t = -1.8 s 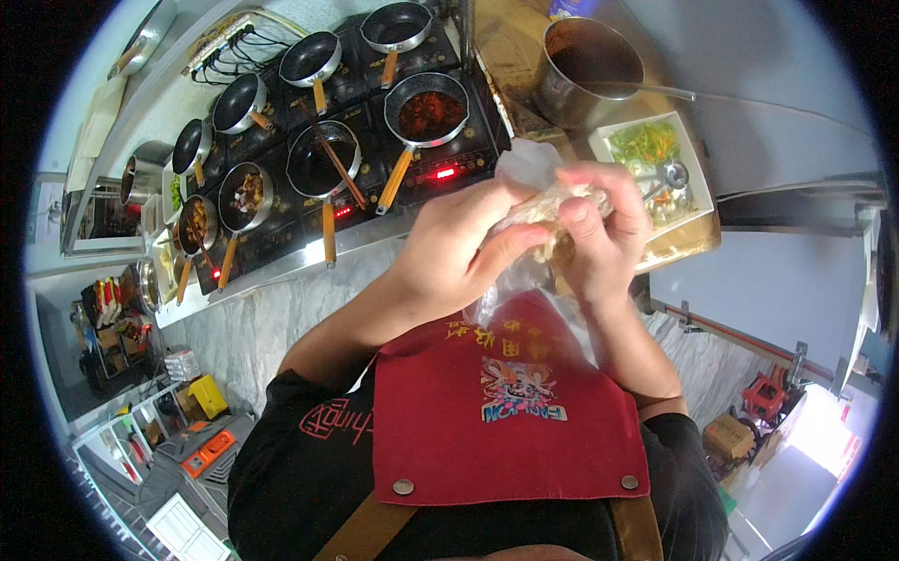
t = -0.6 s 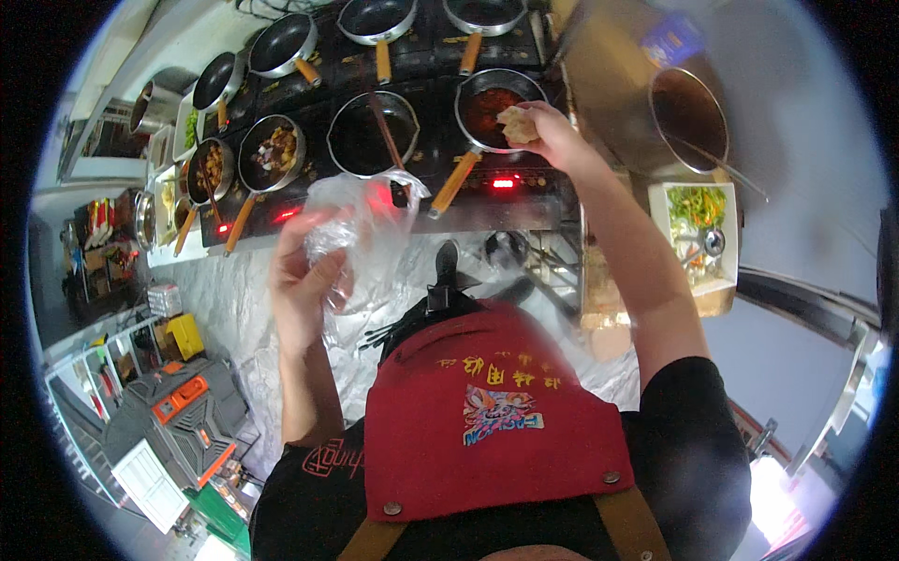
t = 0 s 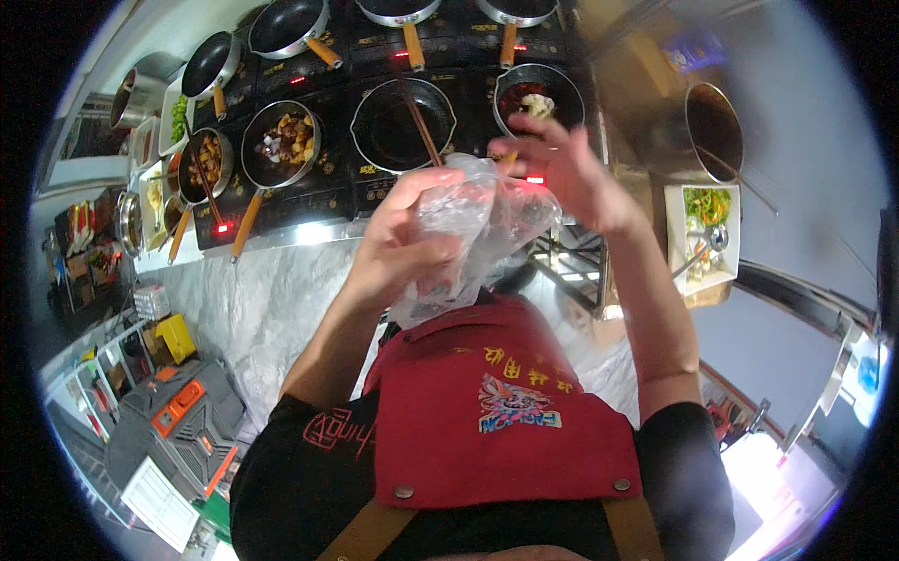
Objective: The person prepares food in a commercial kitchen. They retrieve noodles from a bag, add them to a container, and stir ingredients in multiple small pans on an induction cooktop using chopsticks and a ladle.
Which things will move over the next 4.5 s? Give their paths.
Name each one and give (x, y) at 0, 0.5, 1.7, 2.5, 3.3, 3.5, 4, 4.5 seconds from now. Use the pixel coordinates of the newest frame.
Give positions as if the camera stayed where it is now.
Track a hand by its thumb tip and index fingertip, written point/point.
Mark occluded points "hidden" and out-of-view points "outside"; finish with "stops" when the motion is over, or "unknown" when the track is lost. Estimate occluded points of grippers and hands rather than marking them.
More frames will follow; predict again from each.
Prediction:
clear plastic bag: (466, 227) (431, 322) hidden hidden hidden hidden hidden hidden
stainless steel fridge door: hidden hidden (329, 256) (414, 301) (422, 301) stops
left hand: (452, 248)/(454, 175) (412, 322)/(413, 291) (274, 308)/(266, 289) (337, 202)/(342, 203) (351, 180)/(351, 179) (346, 203)/(348, 201) (384, 199)/(388, 192) (412, 169)/(410, 153)
right hand: (582, 126)/(514, 121) (464, 347)/(455, 340) (345, 377)/(344, 371) (395, 363)/(412, 347) (406, 369)/(415, 351) (405, 369)/(416, 351) (401, 365)/(412, 350) (394, 368)/(409, 352)

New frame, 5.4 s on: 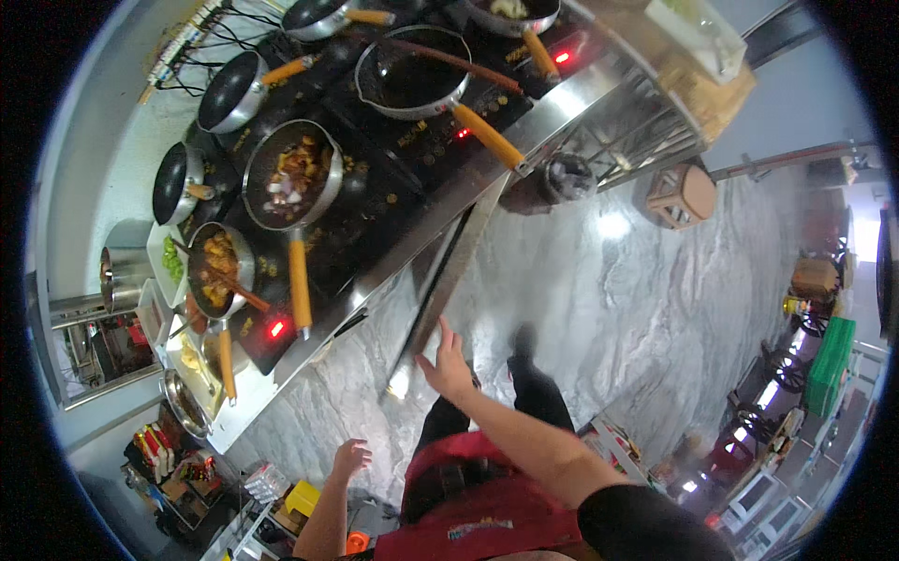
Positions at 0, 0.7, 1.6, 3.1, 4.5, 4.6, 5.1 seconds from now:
stainless steel fridge door: (449, 280) hidden hidden (459, 303) (570, 257) (571, 254) (564, 260)
pair of brown chopsticks: (457, 63) (454, 90) (547, 24) hidden hidden hidden hidden
white plastic bag of noodles: hidden hidden hidden hidden (460, 214) (465, 218) (473, 245)
left hand: (366, 447)/(368, 440) (425, 299)/(426, 286) (443, 327)/(439, 319) (434, 421)/(423, 413) (419, 215)/(418, 212) (415, 218)/(419, 215) (417, 236)/(422, 234)
right hand: (421, 357)/(446, 318) (454, 43)/(436, 46) outside (552, 376)/(545, 357) (628, 329)/(627, 304) stops

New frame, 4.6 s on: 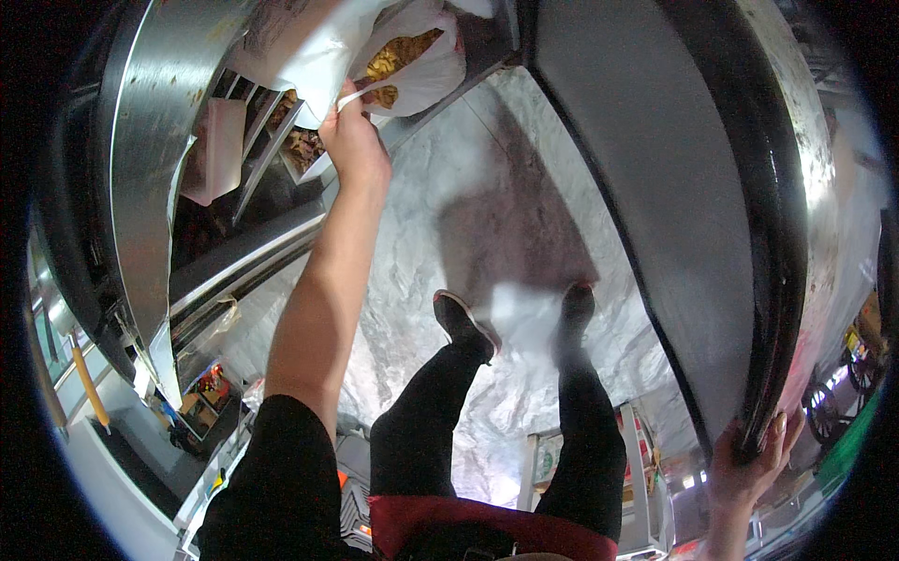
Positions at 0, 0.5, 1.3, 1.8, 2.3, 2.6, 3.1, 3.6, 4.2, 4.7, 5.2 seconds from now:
clear plastic bag: hidden hidden (489, 154) (430, 127) hidden hidden hidden hidden hidden hidden hidden
stainless steel fridge door: (716, 224) (698, 232) (650, 227) (650, 227) (650, 227) (650, 227) hidden hidden hidden hidden hidden
white plastic bag of noodles: (414, 62) (431, 144) (409, 320) (393, 328) outside hidden hidden hidden hidden hidden hidden
left hand: (341, 81)/(356, 75) (325, 123)/(350, 114) (380, 370)/(378, 370) (366, 390)/(369, 393) outside unknown
right hand: (745, 431)/(784, 414) (738, 432)/(779, 409) (495, 206)/(489, 190) (441, 112)/(448, 105) (356, 441)/(357, 431) unknown

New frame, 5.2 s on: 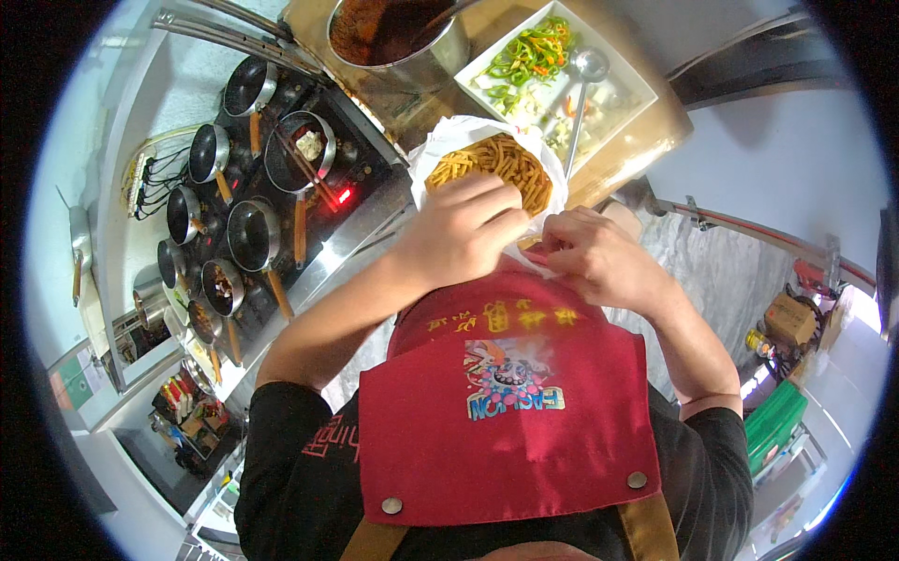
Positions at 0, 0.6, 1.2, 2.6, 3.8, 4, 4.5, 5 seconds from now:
white plastic bag of noodles: (489, 175) (486, 183) (488, 186) (508, 203) (513, 201) (507, 183) (525, 183) (494, 176)
handful of yellow noodles: hidden hidden (504, 165) (505, 166) (528, 138) (568, 48) (538, 90) (562, 80)
left hand: (491, 204)/(503, 195) (541, 207)/(528, 154) (538, 201)/(528, 149) (503, 186)/(502, 140) (534, 162)/(557, 105) (583, 73)/(595, 27) (545, 86)/(539, 53) (442, 166)/(438, 121)
right hand: (563, 273)/(554, 261) (564, 278)/(553, 265) (567, 277)/(561, 267) (573, 279)/(578, 271) (571, 274)/(578, 265) (572, 276)/(577, 269) (570, 284)/(565, 274) (536, 221)/(524, 203)

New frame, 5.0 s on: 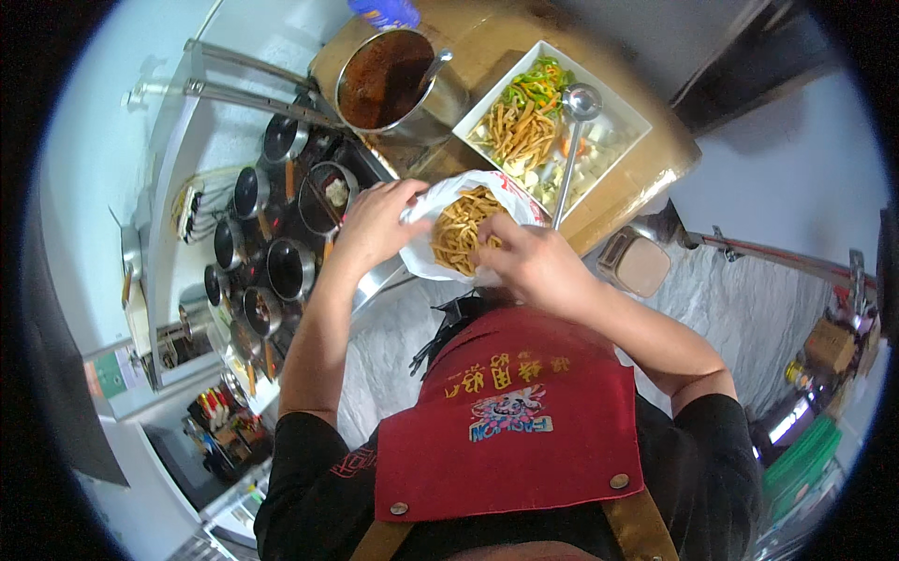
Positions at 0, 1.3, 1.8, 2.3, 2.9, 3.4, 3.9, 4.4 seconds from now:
stainless steel fridge door: hidden (294, 402) (320, 362) (331, 391) (414, 360) (414, 360) (387, 371) (345, 357)
white plastic bag of noodles: (466, 229) (330, 444) (321, 438) (319, 426) (385, 354) (378, 284) hidden hidden
left hand: (427, 220)/(422, 180) (343, 446)/(332, 437) (322, 456)/(320, 453) (327, 438)/(323, 434) (359, 374)/(359, 370) (368, 319)/(367, 314) (351, 412)/(354, 408) (258, 419)/(258, 414)
right hand: (500, 270)/(485, 254) (333, 428)/(321, 426) (313, 368)/(310, 362) (373, 433)/(362, 418) (411, 359)/(425, 356) (382, 289)/(384, 285) (394, 405)/(404, 398) (360, 385)/(365, 384)

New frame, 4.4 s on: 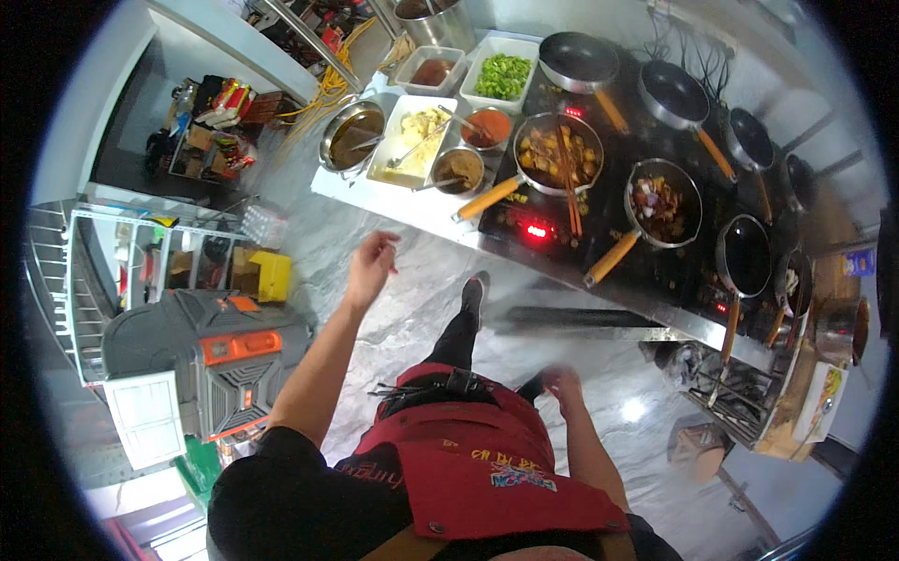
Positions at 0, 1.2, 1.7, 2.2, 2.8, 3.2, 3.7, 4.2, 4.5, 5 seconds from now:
pinch of chopped green peppers: hidden (491, 67) (525, 143) (547, 139) stops
pair of brown chopsticks: (569, 180) (569, 180) (569, 180) (569, 180) (569, 180) (569, 180) (561, 162) (613, 175) (617, 155) (555, 175)
left hand: (390, 251)/(398, 243) (502, 76)/(502, 75) (541, 129)/(551, 129) (494, 93)/(500, 93) (515, 73)/(515, 72) (546, 126)/(551, 127) (496, 215)/(488, 210) (505, 211)/(490, 212) stops
right hand: (562, 366)/(556, 366) (500, 450)/(498, 449) (517, 418)/(516, 415) (474, 453)/(475, 451) (489, 443)/(487, 440) (599, 286)/(598, 279) (571, 219)/(563, 206) (637, 156)/(639, 165) (643, 129)/(645, 145) (560, 200)/(560, 191)

